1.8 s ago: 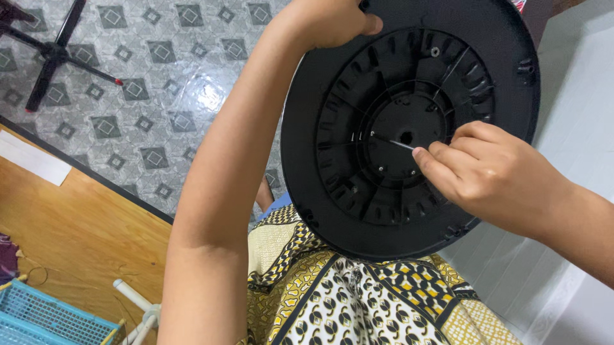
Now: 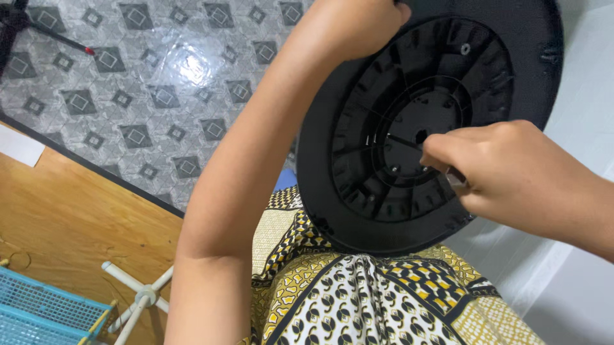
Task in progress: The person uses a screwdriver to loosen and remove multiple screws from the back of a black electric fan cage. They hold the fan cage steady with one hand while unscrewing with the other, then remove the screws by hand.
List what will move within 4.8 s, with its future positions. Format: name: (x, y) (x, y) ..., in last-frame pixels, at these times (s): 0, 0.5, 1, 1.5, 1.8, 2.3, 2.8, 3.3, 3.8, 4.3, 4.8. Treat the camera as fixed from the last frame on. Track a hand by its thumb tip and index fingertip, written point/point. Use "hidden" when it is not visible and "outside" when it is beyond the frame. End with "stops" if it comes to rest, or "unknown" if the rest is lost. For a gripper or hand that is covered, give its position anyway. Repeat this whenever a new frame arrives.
round black fan base: (424, 129) (424, 127) (419, 124) (414, 122) (422, 118) (419, 115) (427, 117) (444, 119) (443, 117) (439, 117) (427, 118)
L-shaped metal screwdriver with socket handle: (427, 153) (428, 152) (471, 155) (553, 57) (551, 42) (550, 44) (557, 58) (442, 131) (428, 136) (416, 139) (405, 143)
right hand: (452, 180)/(438, 165) (437, 162)/(431, 162) (488, 171)/(492, 162) (538, 70)/(545, 57) (537, 75)/(537, 54) (531, 87)/(531, 65) (540, 93)/(539, 73) (468, 163)/(462, 136) (418, 130)/(425, 130) (409, 139)/(412, 138) (430, 165)/(414, 142)

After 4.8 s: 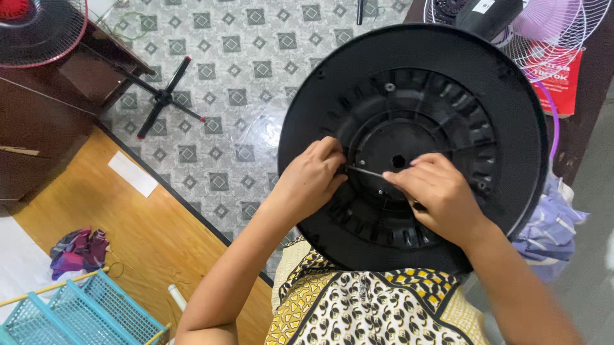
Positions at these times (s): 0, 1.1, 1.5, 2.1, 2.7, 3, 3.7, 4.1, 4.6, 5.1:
round black fan base: (405, 156) (404, 156) (409, 156) (412, 157) (417, 157) (419, 158) (408, 156) (405, 156) (410, 159) (411, 162)
L-shaped metal screwdriver with socket handle: (383, 176) (404, 154) (406, 155) (407, 156) (412, 157) (423, 158) (431, 127) (448, 189) stops
left hand: (343, 179)/(341, 160) (345, 181)/(341, 166) (346, 185)/(345, 173) (343, 196)/(351, 177) (330, 158)/(328, 138) (307, 151)/(297, 105) (303, 131)/(297, 81) (306, 124)/(301, 73) (309, 124)/(306, 73) (313, 122)/(311, 72)
right hand: (410, 199)/(387, 175) (430, 185)/(414, 154) (434, 187)/(417, 155) (436, 187)/(417, 157) (437, 184)/(421, 156) (442, 184)/(429, 163) (409, 168)/(416, 138) (375, 169)/(352, 152) (364, 168)/(357, 152) (372, 169)/(355, 155)

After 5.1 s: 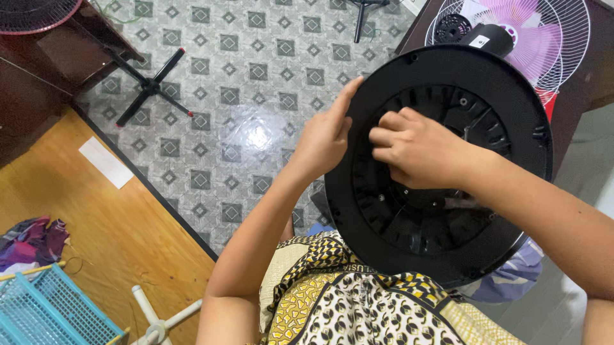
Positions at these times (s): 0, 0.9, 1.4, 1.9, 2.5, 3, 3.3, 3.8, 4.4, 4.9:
round black fan base: (436, 170) (434, 173) (436, 172) (435, 169) (444, 157) (439, 164) (443, 161) (445, 169) stops
small silver screw: hidden hidden hidden (414, 125) (438, 130) (407, 140) hidden hidden hidden hidden
left hand: (346, 122)/(356, 75) (349, 123)/(361, 73) (350, 123)/(362, 74) (343, 127)/(352, 80) (342, 124)/(349, 78) (340, 130)/(343, 84) (343, 130)/(348, 83) stops
right hand: (397, 173)/(383, 158) (395, 173)/(389, 162) (393, 166)/(390, 160) (440, 132)/(419, 126) (443, 134)/(442, 128) (414, 155)/(409, 136) (410, 153)/(410, 137) (406, 150)/(409, 146) (408, 149)/(409, 143) (412, 153)/(407, 141)

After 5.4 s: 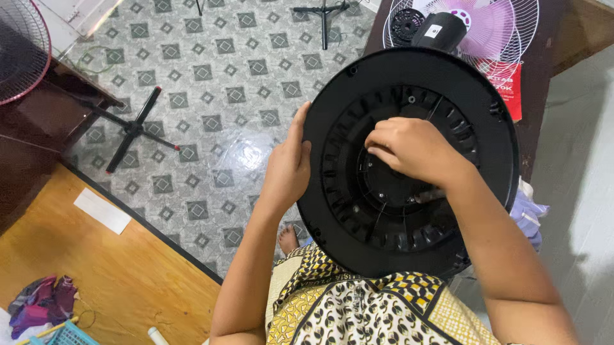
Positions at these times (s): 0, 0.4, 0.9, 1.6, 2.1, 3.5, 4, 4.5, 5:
round black fan base: (406, 167) (402, 165) (402, 164) (401, 160) (398, 163) (413, 152) (409, 156) (405, 154) (404, 155)
L-shaped metal screwdriver with socket handle: (430, 196) (430, 196) (430, 196) (430, 196) (430, 196) (438, 152) (444, 145) (434, 130) (432, 130)
small silver screw: hidden (404, 134) (392, 137) (389, 136) (390, 137) (384, 130) stops
left hand: (307, 146)/(303, 102) (305, 147)/(301, 103) (306, 146)/(302, 101) (304, 147)/(298, 102) (303, 147)/(298, 101) (311, 165)/(299, 117) (311, 175)/(295, 124) (307, 184)/(289, 133) (308, 186)/(287, 136)
right hand: (373, 150)/(372, 145) (410, 135)/(410, 130) (394, 139)/(397, 135) (391, 137)/(391, 134) (392, 139)/(393, 134) (443, 186)/(437, 167) (460, 158)/(455, 144) (463, 148)/(445, 130) (465, 148)/(443, 130)

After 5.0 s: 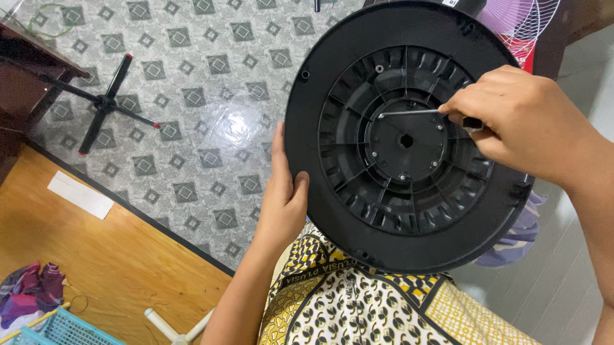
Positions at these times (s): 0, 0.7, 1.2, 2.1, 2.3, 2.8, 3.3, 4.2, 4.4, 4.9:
round black fan base: (408, 139) (413, 139) (415, 144) (416, 136) (417, 130) (422, 127) (397, 123) (368, 127) (389, 126) (411, 132)
L-shaped metal screwdriver with socket handle: (439, 111) (434, 110) (404, 116) (424, 111) (428, 100) (451, 117) (471, 95) (403, 132) (415, 126) (459, 134)
left hand: (303, 175)/(278, 121) (309, 178)/(283, 125) (310, 179)/(283, 124) (330, 153)/(318, 76) (350, 120)/(359, 45) (354, 117)/(361, 80) (345, 123)/(348, 85) (324, 131)/(321, 72) (339, 129)/(342, 55) (349, 127)/(374, 58)
right hand: (474, 130)/(452, 110) (467, 127)/(449, 111) (450, 121)/(434, 113) (429, 107)/(418, 87) (428, 102)/(416, 87) (454, 122)/(458, 99) (456, 133)/(457, 108) (407, 175)/(404, 163) (412, 178)/(408, 162) (454, 163)/(460, 151)

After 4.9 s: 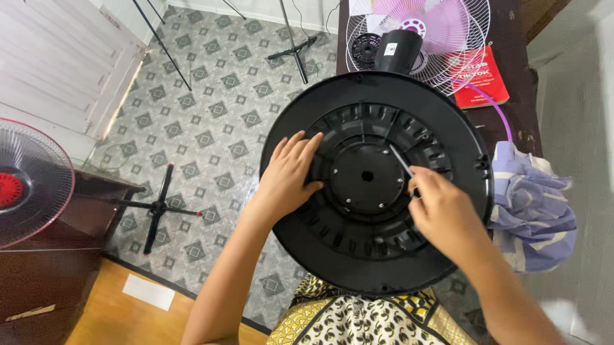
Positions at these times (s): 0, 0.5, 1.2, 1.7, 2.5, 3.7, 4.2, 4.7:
L-shaped metal screwdriver with socket handle: (409, 171) (347, 168) (336, 171) (335, 166) (354, 165) (329, 178) (337, 180) (345, 182)
left hand: (320, 187)/(319, 132) (319, 186)/(317, 132) (318, 187)/(317, 135) (320, 182)/(330, 149) (317, 175)/(332, 156) (315, 174)/(334, 166) (337, 176)/(334, 164) (335, 180)/(335, 169)
right hand: (414, 196)/(415, 185) (387, 183)/(366, 176) (376, 180)/(352, 176) (346, 166)/(321, 142) (360, 170)/(349, 154) (370, 187)/(344, 176) (328, 170)/(316, 158) (361, 202)/(305, 172)

